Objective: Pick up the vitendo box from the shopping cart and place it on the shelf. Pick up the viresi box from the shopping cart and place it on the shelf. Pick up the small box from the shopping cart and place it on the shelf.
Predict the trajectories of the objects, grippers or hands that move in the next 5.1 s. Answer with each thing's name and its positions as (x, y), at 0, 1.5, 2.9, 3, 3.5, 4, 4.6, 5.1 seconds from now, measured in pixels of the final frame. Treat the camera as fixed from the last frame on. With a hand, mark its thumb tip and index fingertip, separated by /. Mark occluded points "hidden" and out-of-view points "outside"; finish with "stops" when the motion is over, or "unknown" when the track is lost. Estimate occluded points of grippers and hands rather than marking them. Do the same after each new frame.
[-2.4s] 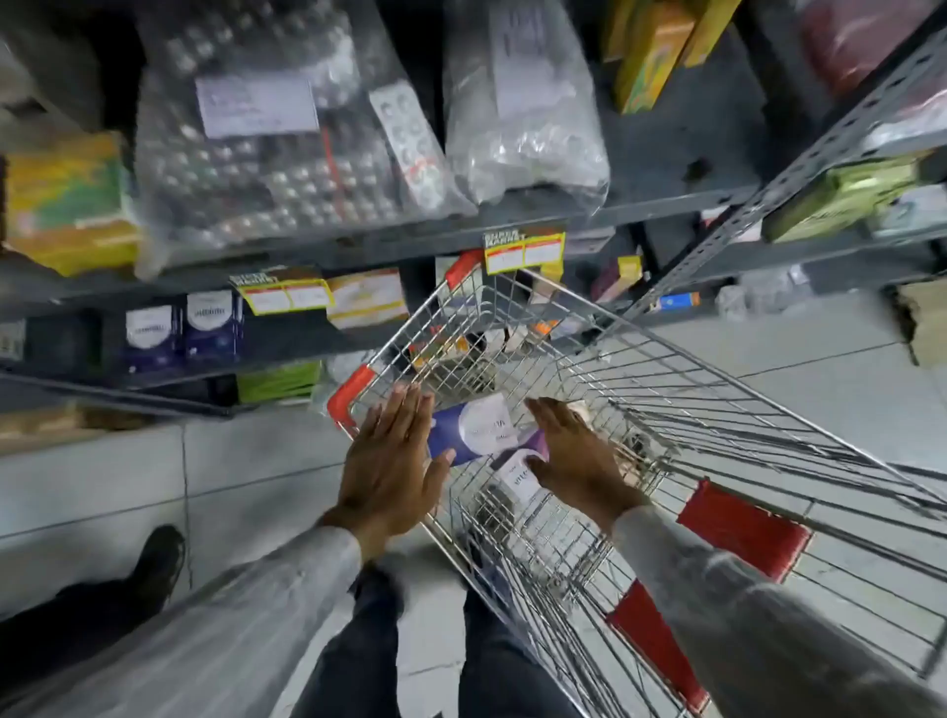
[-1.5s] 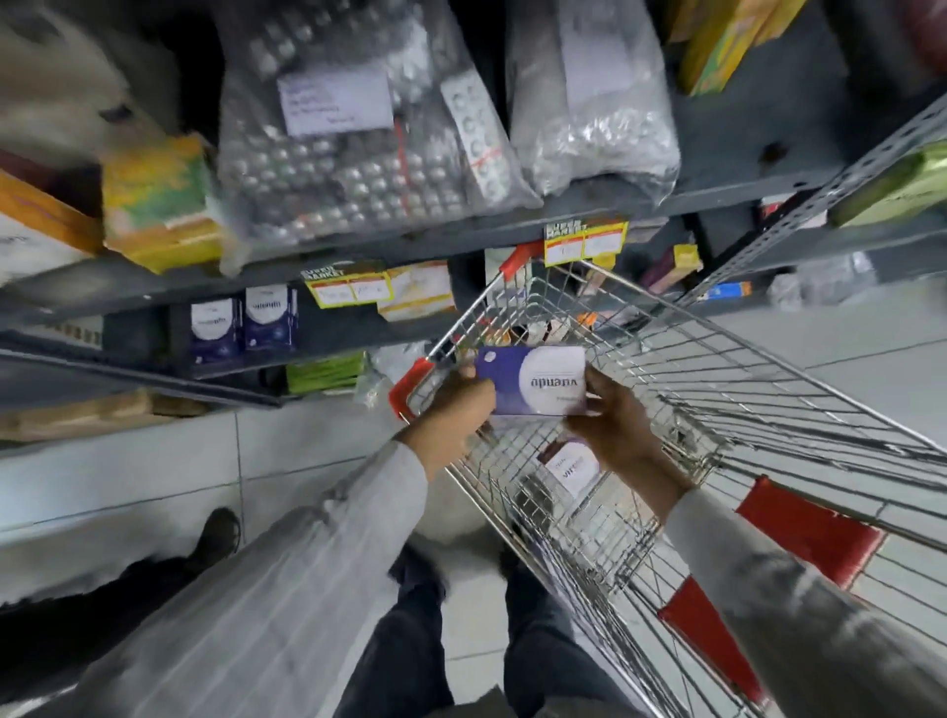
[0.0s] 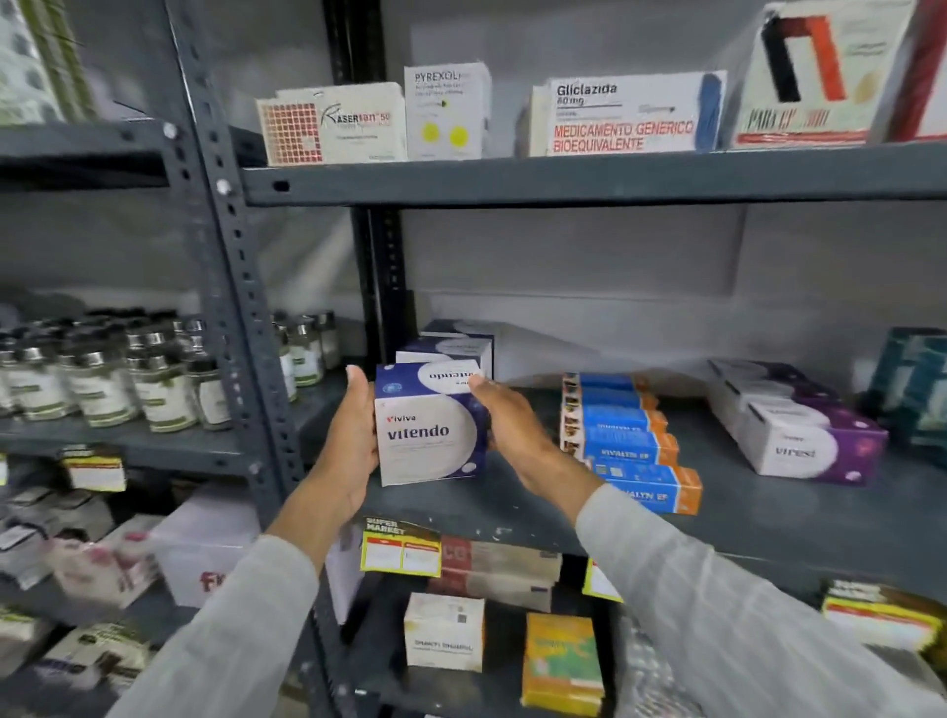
blue and white vitendo box: (431, 423) hidden hidden (469, 432) stops
purple and white viresi box: hidden outside outside outside (857, 487) (847, 489) stops
left hand: (354, 361)/(417, 375) outside outside (873, 674)/(858, 621) (814, 552)/(769, 509) (833, 562)/(797, 514) outside outside
right hand: (468, 375)/(454, 388) outside outside outside (900, 495)/(905, 440) outside outside outside

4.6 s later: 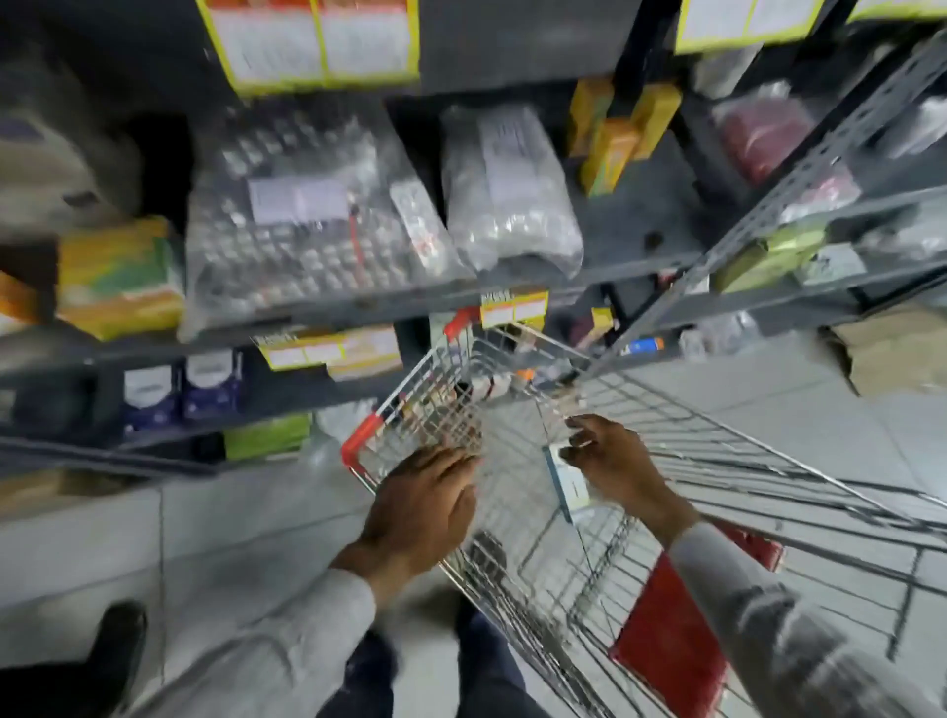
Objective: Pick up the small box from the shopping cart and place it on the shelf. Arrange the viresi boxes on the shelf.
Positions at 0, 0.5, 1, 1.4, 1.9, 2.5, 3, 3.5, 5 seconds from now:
small teal and white box: (568, 480) (567, 478) (549, 467) (540, 437) outside outside outside outside outside
left hand: (470, 489)/(474, 462) (478, 512)/(472, 475) (470, 507)/(472, 480) (441, 449)/(448, 408) outside outside outside outside outside
right hand: (561, 455)/(562, 431) (567, 511)/(581, 493) (550, 504)/(566, 484) (545, 495)/(561, 456) outside outside outside outside outside

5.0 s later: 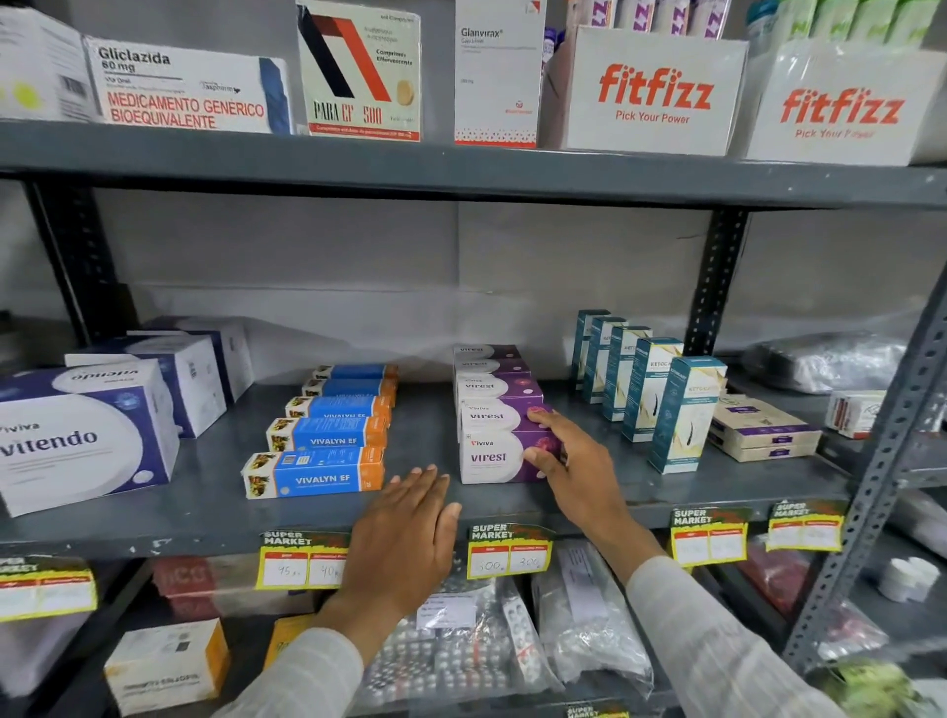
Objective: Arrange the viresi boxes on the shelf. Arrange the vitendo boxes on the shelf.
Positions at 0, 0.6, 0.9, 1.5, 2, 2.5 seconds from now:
blue and white vitendo box: (83, 435) (83, 435) (83, 435) (61, 429) stops
left hand: (451, 508)/(439, 491) (382, 461)/(381, 428) (68, 454)/(63, 420) outside/(32, 412) outside outside
right hand: (527, 449)/(533, 413) (501, 418)/(513, 369) (276, 419)/(279, 383) (104, 418)/(95, 427) (126, 420)/(104, 425) (115, 415)/(113, 420)

